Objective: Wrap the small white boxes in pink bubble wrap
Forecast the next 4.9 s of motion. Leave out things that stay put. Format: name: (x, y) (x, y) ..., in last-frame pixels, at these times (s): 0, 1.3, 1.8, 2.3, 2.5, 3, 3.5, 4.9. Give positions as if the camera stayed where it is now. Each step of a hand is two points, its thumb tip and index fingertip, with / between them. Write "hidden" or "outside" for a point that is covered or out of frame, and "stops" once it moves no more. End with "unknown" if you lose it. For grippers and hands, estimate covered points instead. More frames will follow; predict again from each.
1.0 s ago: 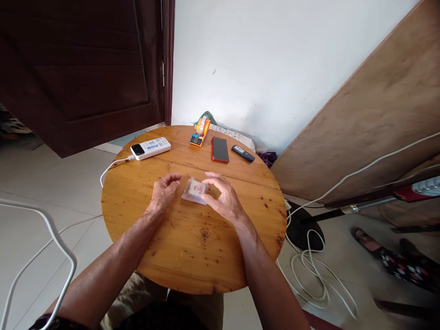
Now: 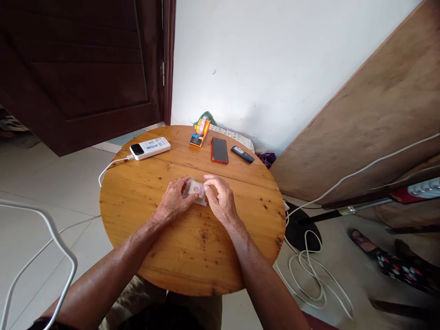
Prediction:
small white box with red logo: (196, 191) (197, 189) hidden hidden hidden (202, 206) (202, 196) (212, 190)
pink bubble wrap sheet: (196, 192) (197, 192) (195, 197) (203, 208) (206, 212) (205, 197) (205, 188) (198, 196)
left hand: (197, 193)/(190, 179) (197, 196)/(192, 178) (170, 170)/(179, 172) unknown
right hand: (207, 187)/(204, 188) (205, 179)/(203, 182) (221, 134)/(219, 135) (219, 209)/(217, 190) (197, 216)/(196, 192) (212, 190)/(212, 182) (234, 183)/(229, 178) (216, 197)/(215, 183)

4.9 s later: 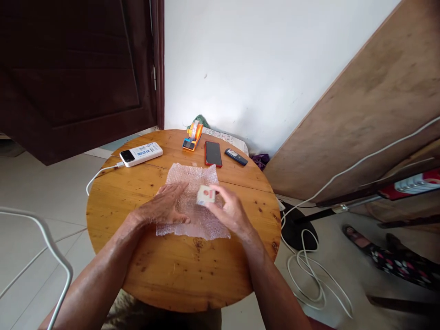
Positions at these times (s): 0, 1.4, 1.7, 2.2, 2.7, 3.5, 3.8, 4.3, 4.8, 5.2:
small white box with red logo: (206, 195) (243, 194) (243, 194) (243, 194) (243, 194) (243, 194) (243, 194) (243, 194) (241, 195) (217, 164)
pink bubble wrap sheet: (192, 202) (189, 204) (190, 203) (190, 200) (191, 200) (192, 198) (191, 198) (191, 199) (190, 194) (182, 194)
left hand: (189, 218)/(189, 184) (182, 205)/(186, 191) (185, 205)/(187, 191) (182, 198)/(179, 185) (185, 196)/(184, 185) (184, 219)/(188, 191) (175, 219)/(185, 192) (169, 211)/(179, 189) (180, 217)/(186, 193) (179, 220)/(187, 190)
right hand: (209, 202)/(208, 187) (202, 190)/(205, 184) (204, 189)/(207, 183) (201, 191)/(203, 185) (203, 190)/(204, 185) (211, 220)/(200, 192) (212, 221)/(200, 192) (213, 214)/(201, 191) (238, 200)/(237, 181) (218, 170)/(223, 151)

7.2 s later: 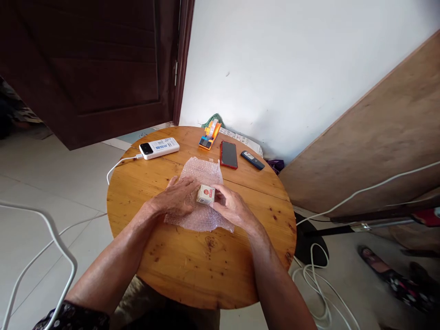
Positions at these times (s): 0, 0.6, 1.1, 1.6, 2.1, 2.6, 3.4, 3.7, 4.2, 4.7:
pink bubble wrap sheet: (199, 195) (201, 197) (204, 196) (206, 186) (206, 183) (206, 188) (204, 189) (204, 189) (203, 185) (198, 186)
left hand: (190, 206)/(200, 186) (188, 202)/(199, 183) (179, 226)/(191, 217) (190, 202)/(192, 203) (202, 194)/(201, 195) (205, 192)/(199, 197) (201, 195)/(198, 194) (198, 193)/(198, 190) (199, 193)/(197, 189) (177, 191)/(175, 185)
right hand: (213, 203)/(206, 188) (215, 203)/(210, 182) (217, 229)/(210, 211) (220, 208)/(217, 210) (219, 192)/(218, 195) (217, 193)/(216, 196) (218, 195)/(217, 193) (219, 194)/(217, 188) (202, 206)/(200, 196) (208, 202)/(196, 196)

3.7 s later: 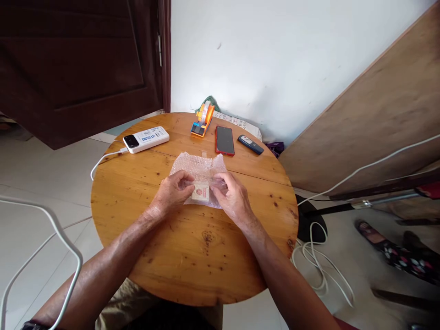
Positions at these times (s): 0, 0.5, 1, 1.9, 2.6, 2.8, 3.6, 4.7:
pink bubble wrap sheet: (199, 181) (198, 177) (193, 178) (206, 176) (210, 181) (210, 181) (207, 180) (204, 174)
left hand: (192, 186)/(193, 182) (193, 186)/(191, 181) (170, 186)/(167, 179) (196, 188)/(195, 192) (199, 195)/(204, 194) (199, 196)/(207, 193) (200, 195)/(207, 196) (204, 194)/(203, 188)
right hand: (215, 186)/(213, 179) (197, 199)/(194, 189) (203, 195)/(190, 189) (198, 199)/(194, 184) (227, 185)/(223, 173) (226, 187)/(230, 176) (210, 183)/(214, 166) (207, 205)/(198, 171)

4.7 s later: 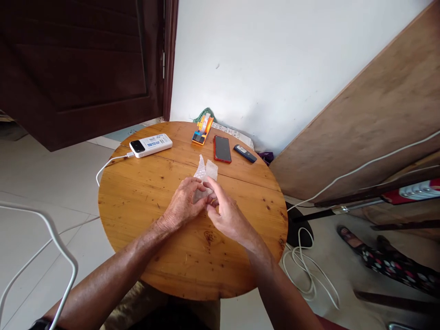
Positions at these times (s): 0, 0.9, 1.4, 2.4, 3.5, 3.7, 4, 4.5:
pink bubble wrap sheet: (206, 179) (205, 182) (205, 185) (206, 182) (203, 195) (203, 199) (202, 200) (206, 201)
left hand: (206, 196)/(206, 192) (203, 200)/(207, 198) (201, 201)/(208, 192) (202, 201)/(209, 199) (200, 199)/(200, 182) (197, 201)/(200, 195) (196, 208)/(202, 195) (202, 202)/(201, 196)
right hand: (209, 207)/(202, 175) (217, 180)/(208, 184) (212, 176)/(206, 179) (207, 173)/(211, 173) (213, 201)/(209, 203) (212, 206)/(206, 206) (212, 208)/(201, 204) (213, 200)/(210, 199)

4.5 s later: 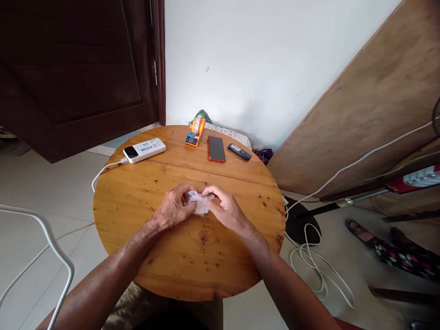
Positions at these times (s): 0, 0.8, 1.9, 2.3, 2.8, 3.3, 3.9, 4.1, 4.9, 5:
left hand: (195, 202)/(195, 197) (201, 208)/(203, 195) (196, 195)/(192, 183) (193, 194)/(191, 181) (192, 194)/(190, 180) (189, 192)/(190, 181) (188, 191)/(191, 183) stops
right hand: (206, 200)/(202, 199) (198, 207)/(197, 196) (201, 189)/(197, 192) (200, 191)/(192, 194) (201, 191)/(193, 194) (198, 194)/(193, 196) (209, 190)/(203, 189) (208, 190)/(202, 188) (198, 190)/(192, 192) (198, 190)/(192, 192)

